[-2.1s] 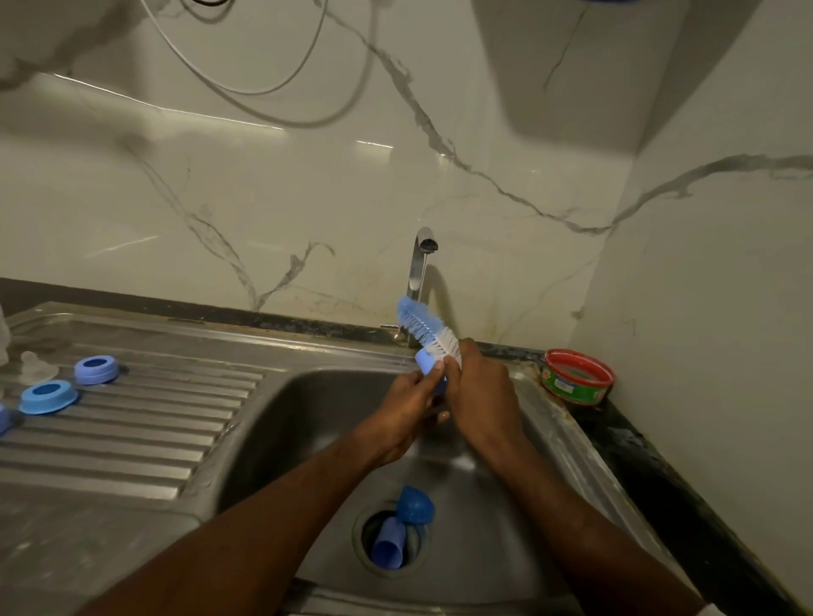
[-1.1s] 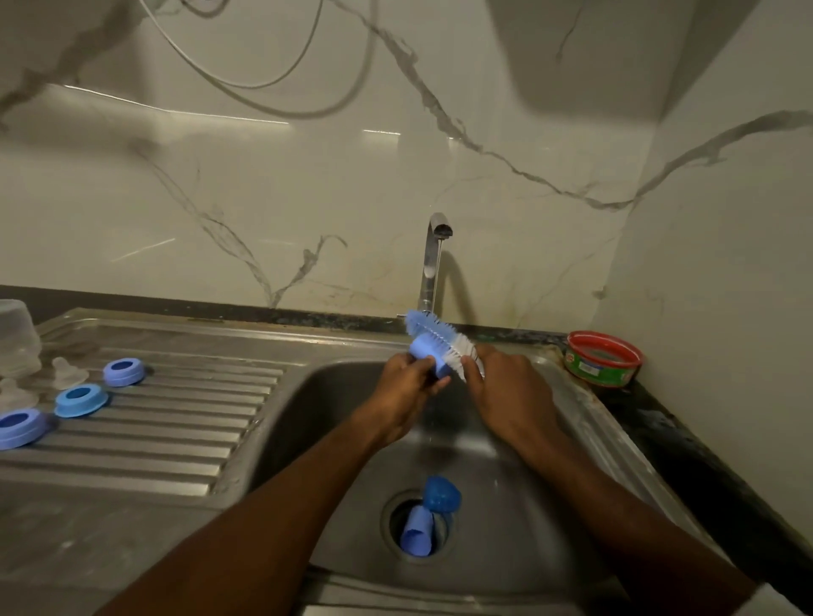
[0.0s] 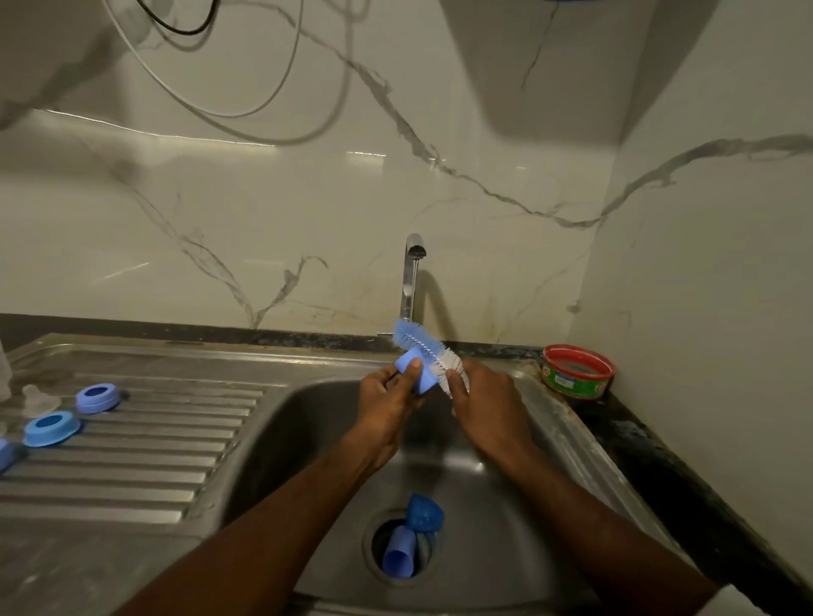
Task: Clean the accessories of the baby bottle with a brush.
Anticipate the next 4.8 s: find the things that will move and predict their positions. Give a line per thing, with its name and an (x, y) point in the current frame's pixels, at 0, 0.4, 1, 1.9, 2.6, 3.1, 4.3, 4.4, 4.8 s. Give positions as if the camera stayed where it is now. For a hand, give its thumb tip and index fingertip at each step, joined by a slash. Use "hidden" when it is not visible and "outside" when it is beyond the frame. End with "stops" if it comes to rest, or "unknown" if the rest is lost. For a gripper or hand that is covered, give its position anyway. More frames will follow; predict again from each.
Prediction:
blue and white bottle brush: (432, 351) (416, 347) (425, 362) (429, 364) (432, 331) (430, 334) (438, 352) (433, 357) (431, 344)
light blue bottle cap: (417, 370) (417, 375) (406, 373) (400, 368) (418, 357) (408, 354) (395, 353) (378, 357) (413, 361)
left hand: (417, 366)/(422, 366) (410, 355)/(428, 360) (397, 363)/(404, 363) (398, 350)/(405, 349) (405, 361)/(418, 375) (398, 352)/(399, 353) (387, 354)/(390, 365) (378, 354)/(378, 373) (404, 357)/(411, 364)
right hand: (450, 365)/(455, 366) (428, 368)/(443, 358) (440, 377)/(452, 365) (440, 375)/(447, 371) (460, 377)/(467, 359) (460, 359)/(465, 348) (460, 370)/(467, 358) (453, 371)/(463, 361) (459, 359)/(464, 349)

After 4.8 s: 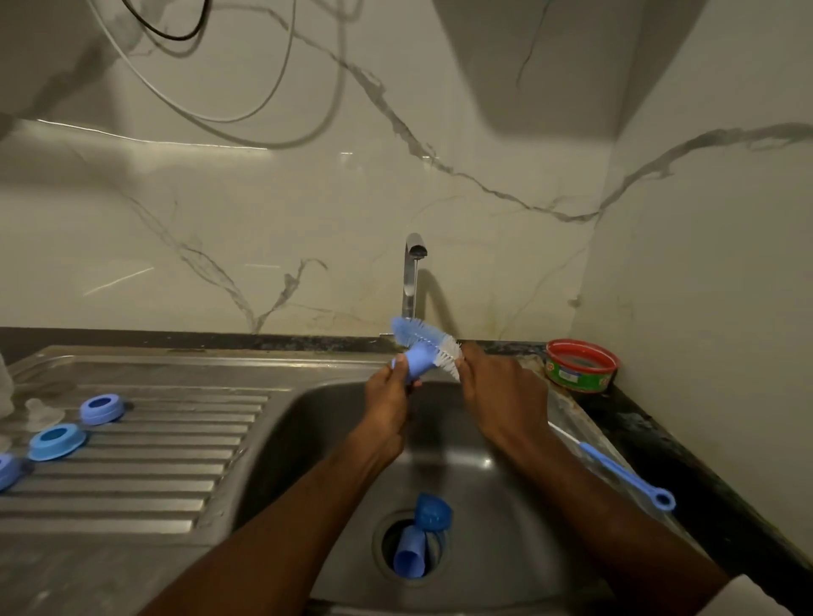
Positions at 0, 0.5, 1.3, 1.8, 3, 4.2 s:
blue and white bottle brush: (434, 343) (442, 350) (443, 346) (486, 360) (484, 376) (448, 389)
light blue bottle cap: (417, 361) (404, 353) (437, 378) (411, 382) (402, 386) (406, 380)
left hand: (408, 357)/(415, 364) (397, 355)/(408, 356) (442, 374)/(447, 372) (426, 395)/(415, 380) (396, 391)/(410, 362) (411, 396)/(405, 371)
right hand: (464, 357)/(468, 347) (463, 365)/(472, 355) (474, 371)/(480, 356) (511, 369)/(515, 365) (502, 378)/(508, 365) (464, 391)/(470, 385)

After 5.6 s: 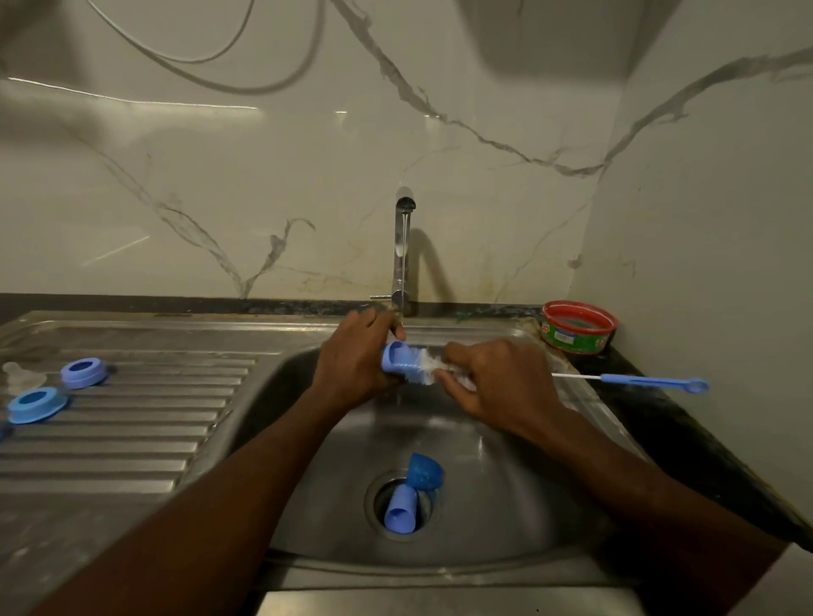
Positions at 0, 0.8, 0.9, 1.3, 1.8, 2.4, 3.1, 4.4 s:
blue and white bottle brush: (427, 365) (442, 357) (457, 357) (433, 360) (426, 360) (448, 364) (443, 371) (428, 360)
light blue bottle cap: (395, 357) (418, 368) (433, 367) (408, 368) (399, 364) (421, 372) (411, 369) (400, 365)
left hand: (413, 373)/(399, 337) (442, 400)/(433, 360) (436, 399)/(438, 355) (429, 393)/(422, 350) (421, 381)/(410, 342) (422, 396)/(428, 360) (414, 381)/(417, 352) (425, 390)/(416, 345)
right hand: (437, 369)/(441, 353) (457, 362)/(462, 350) (468, 352)/(475, 340) (445, 361)/(451, 347) (444, 360)/(449, 352) (459, 359)/(464, 343) (454, 369)/(454, 352) (447, 360)/(446, 351)

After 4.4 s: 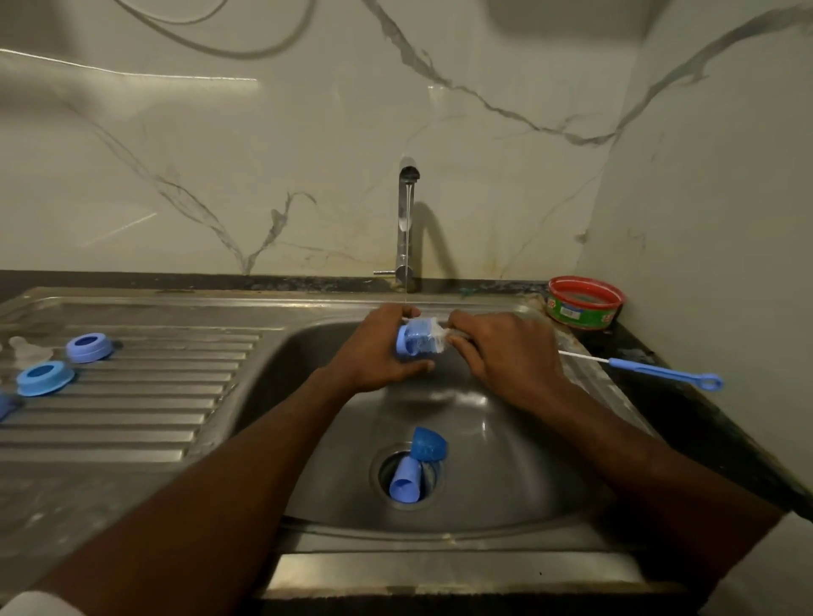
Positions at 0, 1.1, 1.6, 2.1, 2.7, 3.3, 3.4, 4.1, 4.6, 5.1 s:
blue and white bottle brush: (432, 335) (452, 340) (449, 349) (464, 324) (472, 403) (469, 402) (468, 404) (467, 404) (466, 407) (462, 410)
light blue bottle cap: (404, 340) (425, 348) (415, 349) (398, 330) (405, 353) (403, 324) (404, 361) (402, 337) (417, 344) (402, 341)
left hand: (429, 366)/(420, 320) (428, 379)/(434, 339) (417, 357)/(421, 327) (405, 344)/(394, 324) (413, 360)/(400, 344) (410, 347)/(398, 330) (408, 362)/(396, 348) (409, 344)/(394, 316) (419, 354)/(422, 320) (411, 347)/(396, 335)
right hand: (451, 334)/(451, 326) (461, 332)/(466, 320) (459, 345)/(461, 325) (480, 326)/(486, 310) (482, 391)/(488, 381) (482, 391)/(485, 379) (481, 393)/(485, 380) (478, 394)/(483, 381) stops

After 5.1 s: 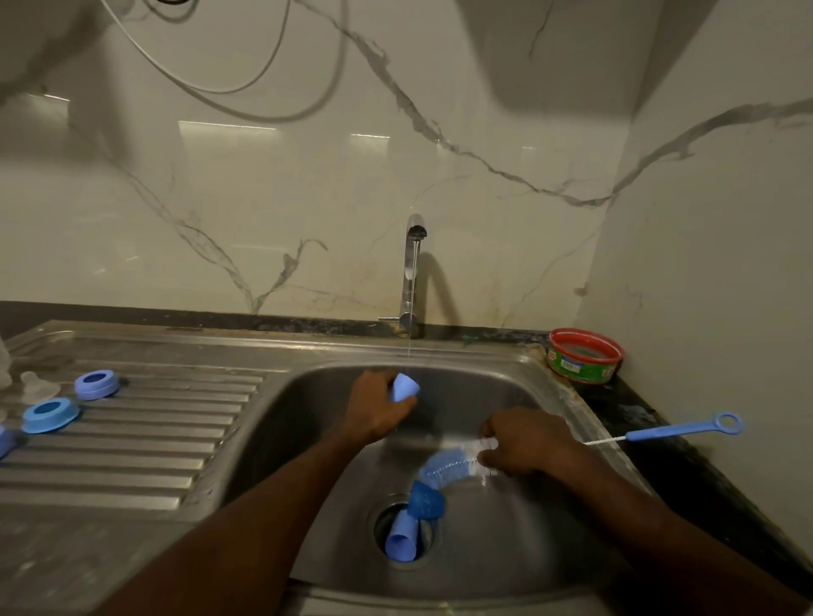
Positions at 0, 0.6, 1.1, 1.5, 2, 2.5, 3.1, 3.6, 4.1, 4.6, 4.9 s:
blue and white bottle brush: (462, 462) (458, 465) (460, 461) (461, 466) (455, 455) (448, 357) (433, 380) (424, 386) (433, 406) (291, 367) (117, 384)
light blue bottle cap: (404, 387) (404, 375) (406, 373) (405, 399) (404, 405) (363, 350) (371, 390) (362, 402) (358, 408) (220, 378) (41, 414)
left hand: (412, 395)/(398, 381) (411, 400)/(398, 375) (408, 399)/(395, 372) (411, 402)/(398, 376) (407, 415)/(405, 386) (375, 361)/(353, 333) (375, 406)/(355, 380) (362, 415)/(346, 389) (360, 413)/(341, 386) (230, 387)/(203, 358) (43, 424)/(7, 389)
right hand: (477, 449)/(481, 437) (475, 450)/(479, 437) (475, 450)/(477, 434) (475, 453)/(478, 435) (469, 442)/(476, 427) (469, 367)/(480, 361) (451, 389)/(461, 380) (445, 390)/(459, 381) (450, 408)/(467, 412) (312, 369)/(326, 364) (145, 388)/(174, 379)

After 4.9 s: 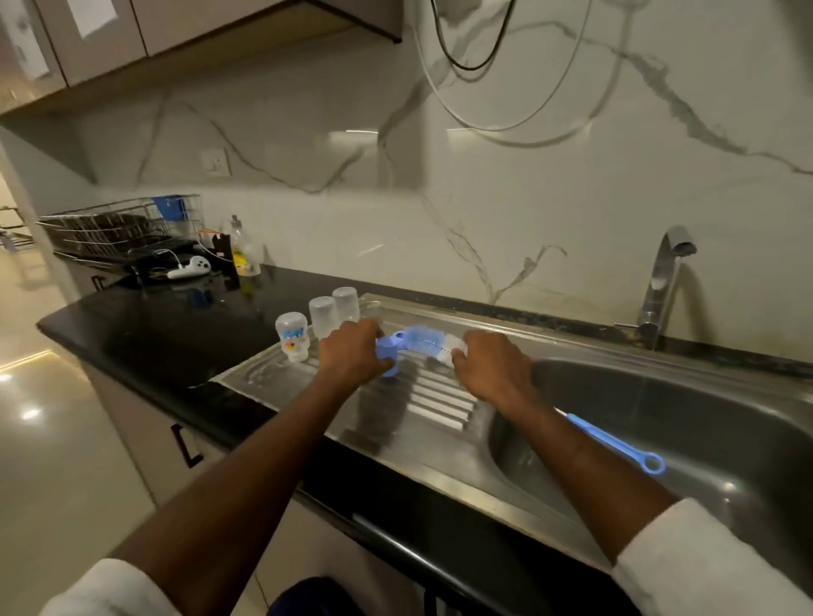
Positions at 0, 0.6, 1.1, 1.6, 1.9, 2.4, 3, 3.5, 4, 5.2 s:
blue and white bottle brush: (436, 343) (462, 345) (678, 454) (701, 453) (703, 448) (694, 447) (695, 435) (688, 351) (678, 355) (698, 338)
dark blue translucent dome cap: (650, 507) (650, 507) (650, 507) (649, 492) (631, 383) (645, 382) (648, 378) (683, 380) (671, 375) (681, 354)
left hand: (395, 358)/(378, 334) (428, 348)/(410, 316) (605, 456)/(600, 440) (639, 499)/(645, 469) (657, 394)/(631, 376) (652, 395)/(637, 370) (660, 395)/(648, 362) (689, 394)/(676, 371) (686, 389)/(655, 366) (669, 352)/(684, 358)
right hand: (453, 348)/(464, 346) (474, 349)/(488, 348) (711, 461)/(714, 449) (733, 456)/(734, 446) (734, 451)/(738, 440) (720, 451)/(728, 436) (725, 441)/(734, 431) (710, 384)/(728, 366) (697, 388)/(712, 367) (718, 368)/(735, 354)

